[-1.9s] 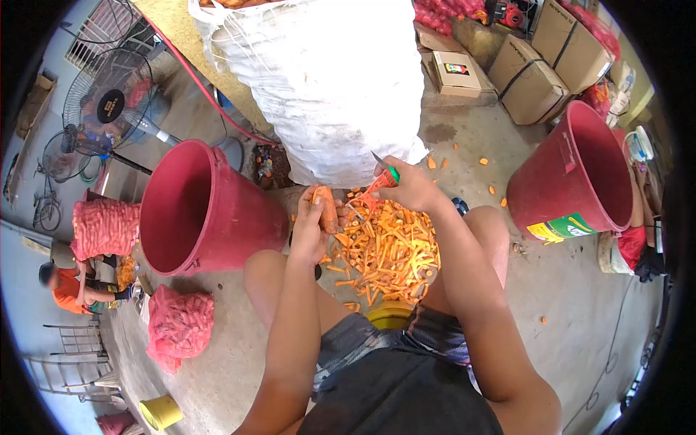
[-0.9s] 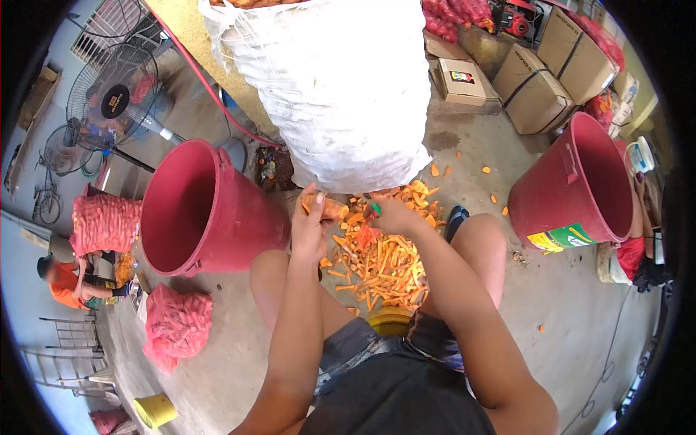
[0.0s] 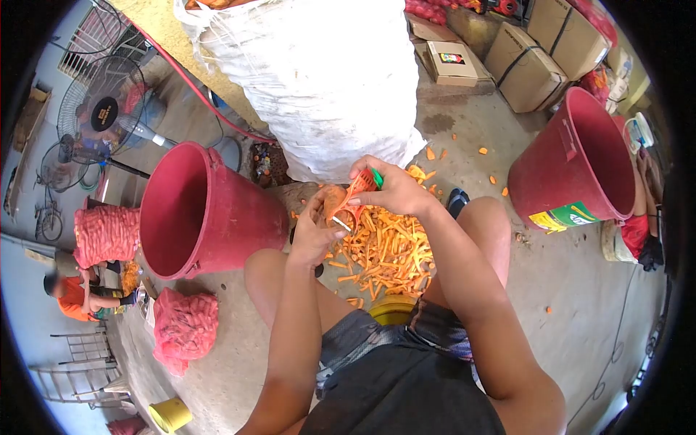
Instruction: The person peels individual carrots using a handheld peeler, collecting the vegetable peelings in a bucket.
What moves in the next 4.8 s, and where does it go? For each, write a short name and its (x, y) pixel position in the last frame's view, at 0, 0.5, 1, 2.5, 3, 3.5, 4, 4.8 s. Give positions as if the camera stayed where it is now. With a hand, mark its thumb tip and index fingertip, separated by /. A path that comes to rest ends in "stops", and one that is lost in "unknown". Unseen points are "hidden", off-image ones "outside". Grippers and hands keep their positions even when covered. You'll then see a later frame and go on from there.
short thick carrot: (334, 203) (329, 214) (333, 207) (329, 197) (349, 198) (343, 198) (343, 199) (342, 191)
orange plastic peeler: (355, 196) (367, 172) (370, 169) (371, 162) (371, 184) (374, 165) (377, 157) (365, 180)
green-handled knife: (376, 176) (390, 157) (395, 154) (384, 138) (382, 161) (391, 147) (396, 140) (380, 159)
left hand: (346, 230)/(335, 189) (318, 241)/(333, 190) (323, 230)/(329, 181) (303, 198)/(336, 183) (367, 223)/(346, 183) (350, 216)/(340, 182) (342, 219)/(343, 181) (348, 213)/(336, 176)
right hand: (353, 202)/(355, 181) (365, 178)/(369, 165) (371, 167)/(375, 155) (372, 169)/(375, 148) (371, 195)/(369, 172) (372, 175)/(375, 153) (377, 166)/(381, 146) (365, 192)/(365, 168)

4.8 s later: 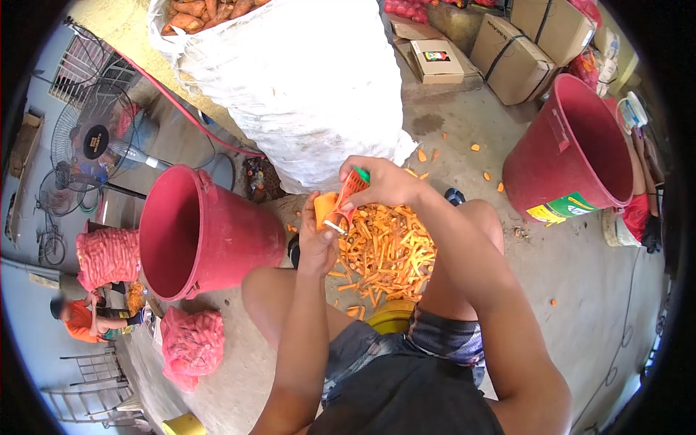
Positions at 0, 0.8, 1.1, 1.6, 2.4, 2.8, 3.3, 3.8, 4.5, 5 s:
short thick carrot: (325, 209) (328, 212) (319, 216) (332, 219) (321, 212) (336, 217) (326, 218) (331, 213) (331, 224) (314, 208)
orange plastic peeler: (348, 196) (358, 176) (354, 198) (357, 203) (363, 211) (386, 222) (385, 220) (354, 230) (351, 219) (348, 211)
green-handled knife: (361, 173) (372, 160) (364, 178) (364, 196) (361, 193) (366, 199) (371, 198) (345, 206) (361, 198) (360, 183)
left hand: (331, 232)/(320, 193) (325, 227)/(325, 194) (301, 213)/(328, 199) (349, 221)/(338, 218) (339, 215)/(326, 209) (354, 223)/(339, 205) (342, 219)/(331, 208) (342, 223)/(328, 215) (346, 223)/(333, 215) (329, 209)/(322, 196)
right hand: (348, 208)/(347, 183) (355, 187)/(358, 163) (366, 192)/(356, 180) (381, 203)/(378, 196) (372, 202)/(367, 196) (387, 210)/(384, 208) (387, 202)/(385, 203) (356, 211)/(354, 204) (379, 212)/(374, 201) (359, 195)/(359, 188)

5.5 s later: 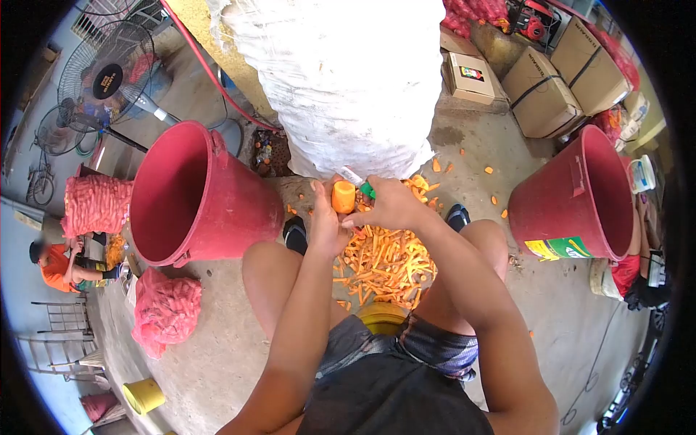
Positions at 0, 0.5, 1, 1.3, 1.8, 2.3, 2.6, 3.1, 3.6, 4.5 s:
short thick carrot: (344, 197) (339, 196) (332, 196) (342, 200) (343, 201) (345, 200) (346, 205) (316, 193) (166, 225) hidden
orange plastic peeler: hidden hidden hidden (369, 231) (361, 232) (355, 227) (351, 224) (345, 219) (299, 179) (381, 157)
green-handled knife: (361, 185) (360, 202) (356, 184) (357, 189) (356, 191) (362, 187) (356, 196) (369, 200) (378, 174) (398, 152)
left hand: (312, 180)/(343, 172) (304, 182)/(344, 173) (304, 185)/(333, 175) (316, 186)/(349, 181) (306, 190)/(345, 181) (350, 214)/(345, 183) (320, 189)/(350, 184) (297, 185)/(314, 179) (226, 177)/(244, 160) outside
right hand: (347, 225)/(373, 195) (344, 221)/(371, 200) (348, 229)/(375, 195) (344, 226)/(371, 195) (341, 223)/(370, 201) (355, 223)/(379, 192) (342, 225)/(372, 201) (354, 227)/(376, 208) (363, 191)/(362, 167) (397, 158)/(389, 147)

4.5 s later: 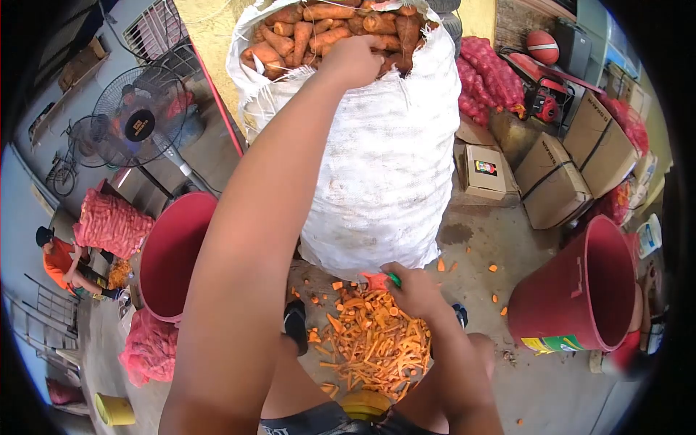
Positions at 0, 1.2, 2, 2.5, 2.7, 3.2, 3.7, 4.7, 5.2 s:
long thick carrot: (389, 63) (370, 47) (338, 309) (328, 314) (325, 313) (322, 308) (322, 303) (328, 315) (334, 314)
orange plastic peeler: (376, 281) (385, 286) (362, 324) (386, 344) (372, 328) (365, 310) hidden hidden hidden
green-handled knife: (393, 277) (400, 279) (373, 307) (377, 321) (381, 310) (385, 297) (333, 326) (385, 289) (348, 320)
left hand: (382, 60)/(377, 44) (359, 73)/(357, 38) (347, 327)/(330, 308) (340, 334)/(326, 306) (321, 306)/(324, 291) (310, 298)/(326, 294) (309, 295)/(323, 293) (318, 303)/(338, 303) (322, 302)/(341, 301)
right hand: (390, 284)/(385, 271) (404, 288)/(394, 275) (373, 318)/(371, 307) (389, 332)/(387, 326) (374, 332)/(375, 317) (369, 315)/(372, 298) (342, 330)/(348, 318) (394, 303)/(399, 294) (360, 326)/(364, 315)

